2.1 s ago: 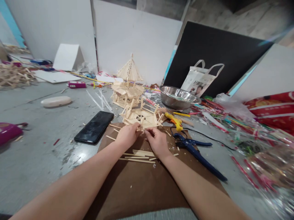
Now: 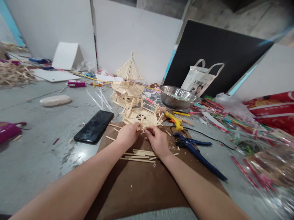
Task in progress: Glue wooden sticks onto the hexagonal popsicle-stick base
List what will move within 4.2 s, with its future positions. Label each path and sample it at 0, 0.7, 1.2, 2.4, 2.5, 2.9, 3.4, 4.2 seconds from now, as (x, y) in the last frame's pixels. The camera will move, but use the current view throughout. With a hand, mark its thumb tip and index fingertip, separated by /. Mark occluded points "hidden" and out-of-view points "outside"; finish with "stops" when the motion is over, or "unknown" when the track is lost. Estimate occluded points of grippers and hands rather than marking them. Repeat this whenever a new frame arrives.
short wooden stick: hidden hidden hidden (170, 134) (170, 134) (169, 132) (163, 140) (157, 147)
left hand: (140, 131)/(138, 128) (139, 132)/(139, 127) (140, 131)/(138, 128) (156, 155)/(151, 155) (156, 155)/(151, 156) (156, 157)/(152, 158) (156, 149)/(157, 143) (156, 147)/(150, 150)
right hand: (147, 131)/(145, 127) (146, 130)/(144, 127) (146, 131)/(145, 126) (176, 136)/(176, 138) (178, 140)/(179, 143) (171, 134)/(171, 134) (167, 142)/(166, 141) (181, 117)/(182, 121)

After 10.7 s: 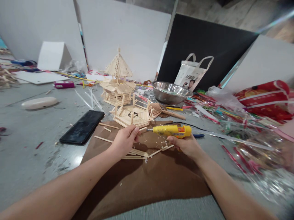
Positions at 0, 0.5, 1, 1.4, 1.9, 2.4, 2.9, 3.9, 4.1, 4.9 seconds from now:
hexagonal popsicle-stick base: (133, 116) (133, 116) (133, 116) (132, 115) (132, 115) (134, 117) (137, 117) stops
yellow hot glue gun: (173, 131) (182, 112) (162, 112) (168, 116) stops
short wooden stick: (142, 130) (144, 129) (144, 131) (144, 138) (144, 139) (144, 141) (141, 137) (138, 134) stops
left hand: (139, 128)/(138, 138) (139, 130)/(139, 135) (140, 132)/(140, 135) (141, 138)/(140, 141) (141, 138)/(138, 142) (140, 139)/(138, 143) (136, 136)/(135, 139) (135, 137)/(132, 139) stops
right hand: (167, 137)/(167, 135) (176, 113)/(176, 114) (163, 107)/(165, 113) (159, 115)/(153, 112) (155, 120)/(151, 118) (155, 128)/(150, 123) (152, 131)/(146, 126) (148, 135)/(143, 129) (147, 135)/(143, 129) (144, 135)/(142, 128)

